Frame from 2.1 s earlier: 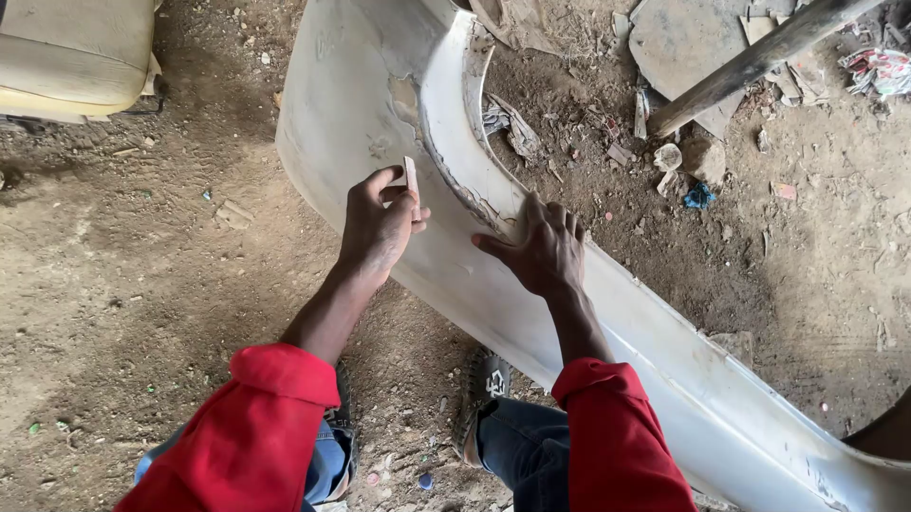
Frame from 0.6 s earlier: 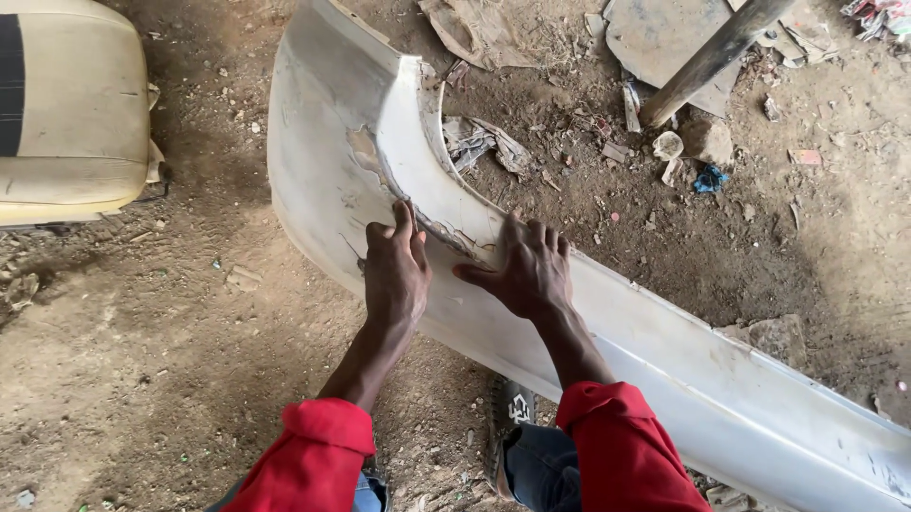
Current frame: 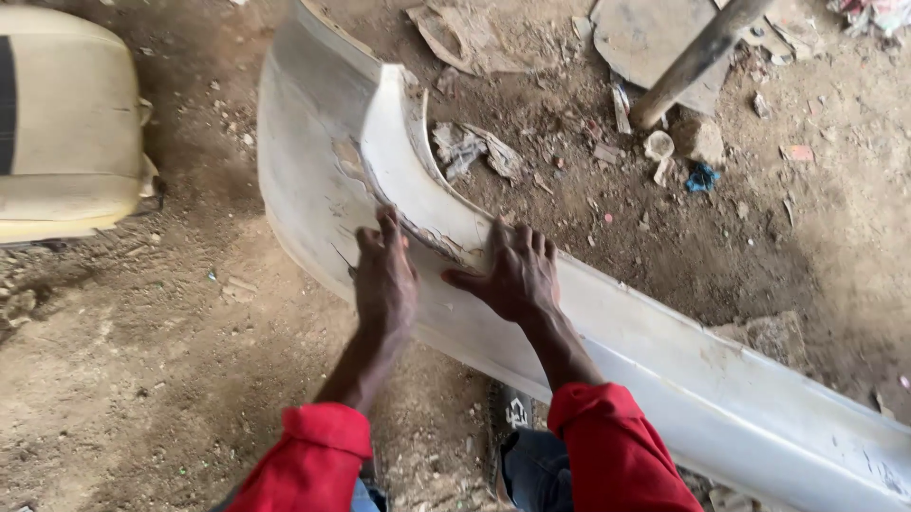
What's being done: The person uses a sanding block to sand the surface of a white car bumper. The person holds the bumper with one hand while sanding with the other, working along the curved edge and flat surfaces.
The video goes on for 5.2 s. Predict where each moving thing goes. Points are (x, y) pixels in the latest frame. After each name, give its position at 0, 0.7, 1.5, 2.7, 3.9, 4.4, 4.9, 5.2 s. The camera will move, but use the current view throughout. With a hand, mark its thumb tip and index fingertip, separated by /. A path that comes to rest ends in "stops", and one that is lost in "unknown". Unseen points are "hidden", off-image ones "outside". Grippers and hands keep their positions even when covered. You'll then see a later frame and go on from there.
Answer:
small reddish-brown sanding block: (387, 215) (370, 206) (380, 219) (356, 210) (350, 203) (365, 220) (339, 198) (361, 212)
white car bumper: (534, 299) (506, 293) (506, 303) (507, 305) (517, 308) stops
left hand: (402, 245)/(380, 211) (396, 252)/(362, 196) (408, 265)/(370, 212) (375, 242)/(351, 205) (364, 239)/(345, 205) (380, 251)/(364, 220) (356, 230)/(339, 202) (381, 239)/(361, 212)
right hand: (441, 278)/(500, 219) (441, 282)/(489, 219) (439, 295)/(490, 234) (429, 298)/(492, 236) stops

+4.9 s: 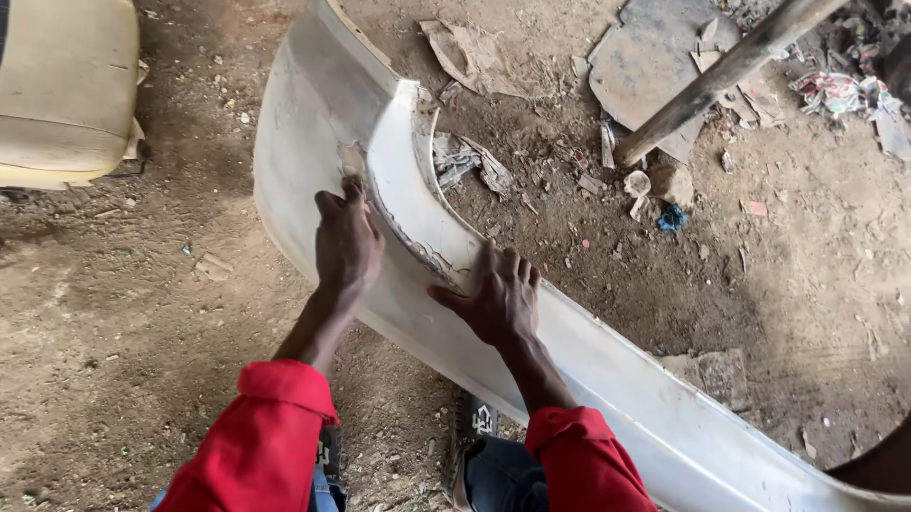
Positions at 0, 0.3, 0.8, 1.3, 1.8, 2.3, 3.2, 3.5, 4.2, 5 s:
small reddish-brown sanding block: (353, 183) (373, 200) (356, 187) (360, 194) (365, 200) (349, 184) (353, 190) (340, 184) (353, 189) (349, 187)
white car bumper: (505, 310) (506, 311) (507, 309) (505, 309) (503, 311) (513, 311) (507, 315) (505, 315) (501, 315) (486, 307)
left hand: (365, 217)/(351, 187) (388, 229)/(372, 200) (368, 224)/(351, 189) (371, 231)/(357, 193) (376, 243)/(361, 200) (357, 225)/(345, 185) (363, 221)/(347, 190) (351, 224)/(336, 188) (360, 227)/(350, 191) (362, 224)/(343, 184)

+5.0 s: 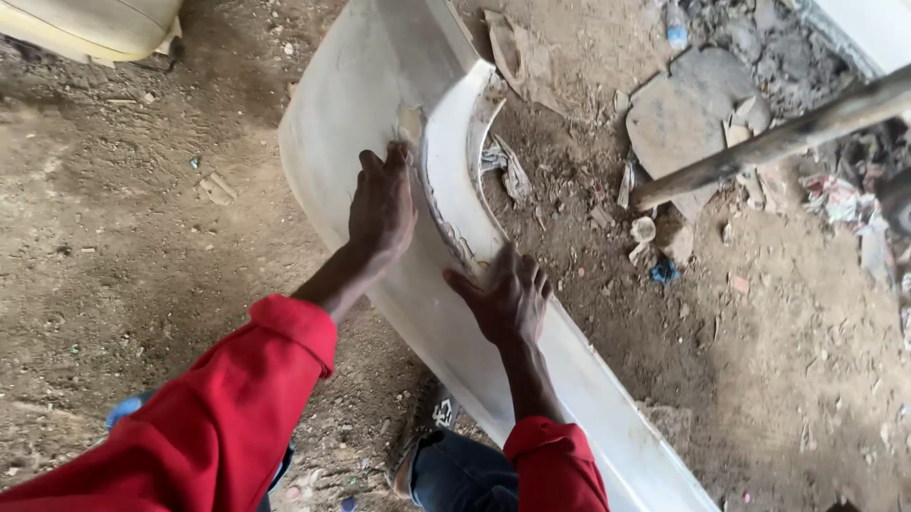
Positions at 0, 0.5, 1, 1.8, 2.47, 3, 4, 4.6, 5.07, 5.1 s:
small reddish-brown sanding block: (399, 151) (405, 160) (408, 174) (403, 166) (388, 130) (391, 143) (398, 147) (392, 145) (478, 194) (492, 204)
white car bumper: (498, 306) (495, 305) (489, 302) (483, 301) (483, 300) (479, 299) (474, 291) (474, 274) (518, 307) (522, 309)
left hand: (401, 192)/(394, 147) (406, 195)/(405, 156) (411, 214)/(411, 175) (411, 205)/(403, 161) (383, 170)/(386, 132) (382, 182)/(389, 140) (400, 186)/(395, 144) (390, 162)/(390, 147) (472, 213)/(479, 183) (481, 222)/(492, 191)
right hand: (441, 272)/(514, 243) (438, 274)/(511, 244) (435, 274)/(509, 241) (433, 276)/(509, 245) (431, 278)/(507, 246) (430, 279)/(506, 246) (433, 278)/(508, 243) (455, 264)/(516, 229) (463, 258)/(521, 226) (465, 261)/(522, 227)

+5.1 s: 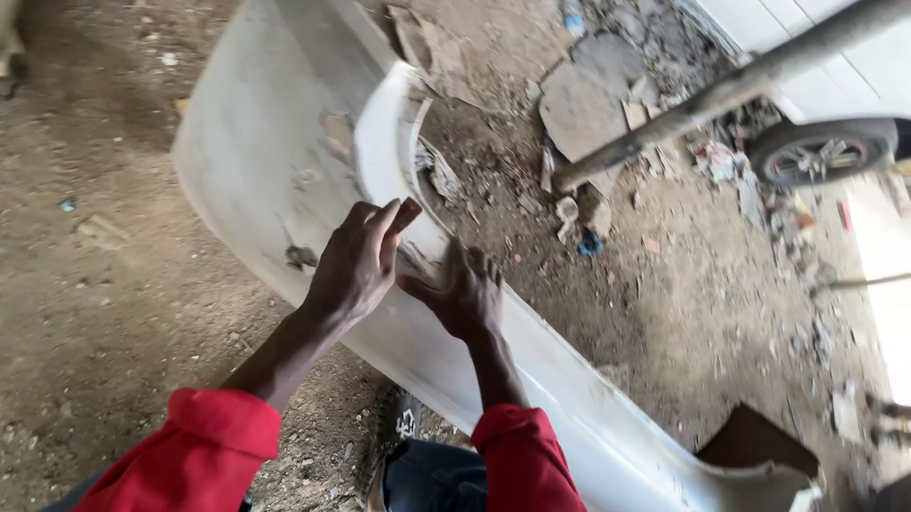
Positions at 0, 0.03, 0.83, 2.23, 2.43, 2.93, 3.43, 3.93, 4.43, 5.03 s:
small reddish-brown sanding block: (404, 215) (421, 222) (446, 265) (391, 246) (399, 248) (422, 274) (317, 231) (326, 265) (333, 248) (302, 245)
white car bumper: (463, 320) (467, 321) (491, 354) (414, 369) (417, 363) (430, 352) (407, 356) (414, 369) (421, 341) (414, 335)
left hand: (402, 235)/(404, 202) (413, 243)/(418, 210) (434, 281)/(445, 250) (373, 269)/(386, 225) (381, 271)/(391, 232) (402, 287)/(416, 258) (308, 253)/(303, 217) (329, 293)/(320, 254) (330, 297)/(327, 246) (316, 293)/(302, 246)
right hand: (400, 281)/(453, 236) (402, 283)/(455, 237) (536, 310)/(540, 348) (422, 296)/(454, 340) (421, 288)/(439, 327) (436, 272)/(446, 284) (412, 359)/(449, 301) (413, 349)/(450, 298) (410, 331)/(452, 290) (399, 322)/(448, 283)

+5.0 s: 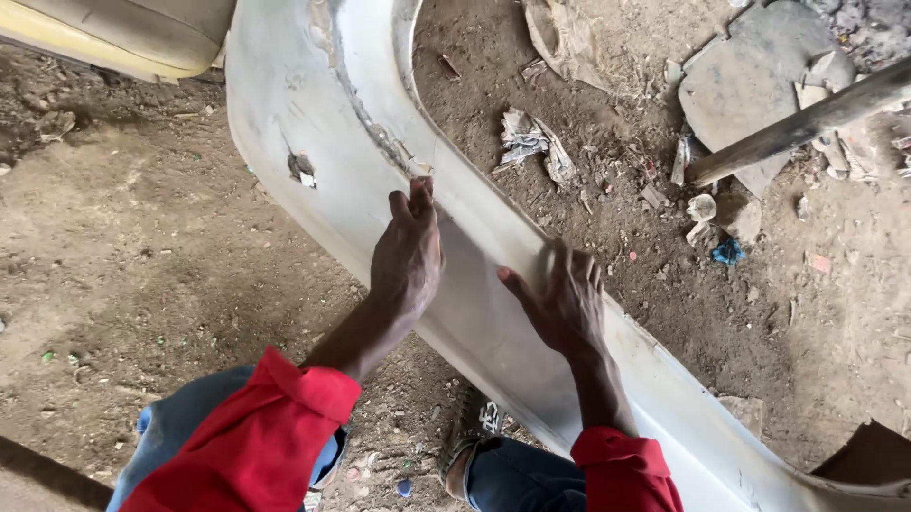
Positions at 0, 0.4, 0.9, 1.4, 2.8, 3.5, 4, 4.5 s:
small reddish-brown sanding block: (421, 189) (415, 185) (411, 183) (395, 174) (426, 185) (437, 203) (425, 180) (414, 175)
left hand: (428, 234)/(422, 190) (427, 228)/(415, 186) (412, 219)/(406, 176) (407, 214)/(394, 175) (421, 227)/(420, 176) (437, 248)/(436, 198) (426, 225)/(420, 169) (416, 216)/(412, 172)
right hand: (499, 270)/(553, 244) (493, 275)/(550, 248) (492, 276)/(549, 247) (491, 271)/(546, 247) (481, 274)/(539, 229) (475, 275)/(535, 233) stops

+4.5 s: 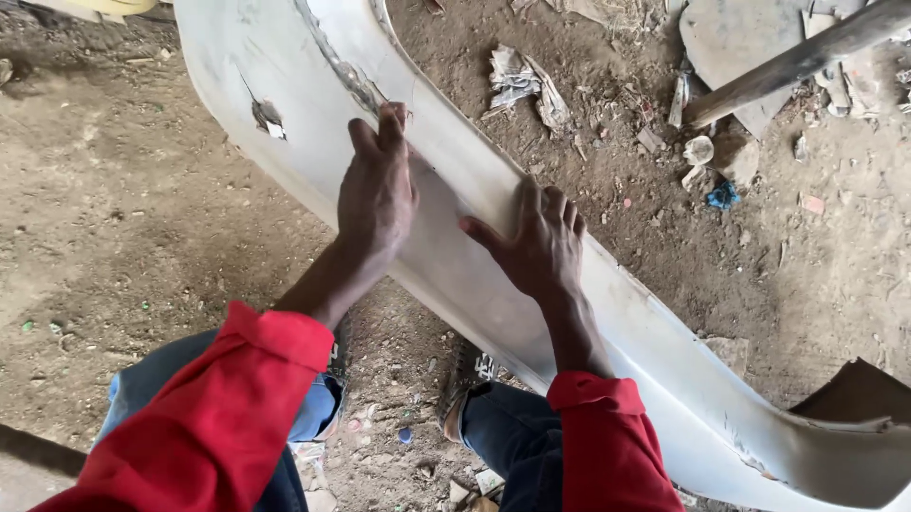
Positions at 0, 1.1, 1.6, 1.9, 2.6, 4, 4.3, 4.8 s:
small reddish-brown sanding block: (393, 117) (407, 137) (393, 117) (420, 156) (408, 148) (407, 140) (420, 161) (426, 165)
left hand: (398, 165)/(390, 114) (414, 187)/(406, 133) (398, 169)/(387, 111) (417, 209)/(422, 150) (420, 202)/(405, 146) (419, 176)/(406, 133) (436, 193)/(420, 153) (441, 198)/(428, 157)

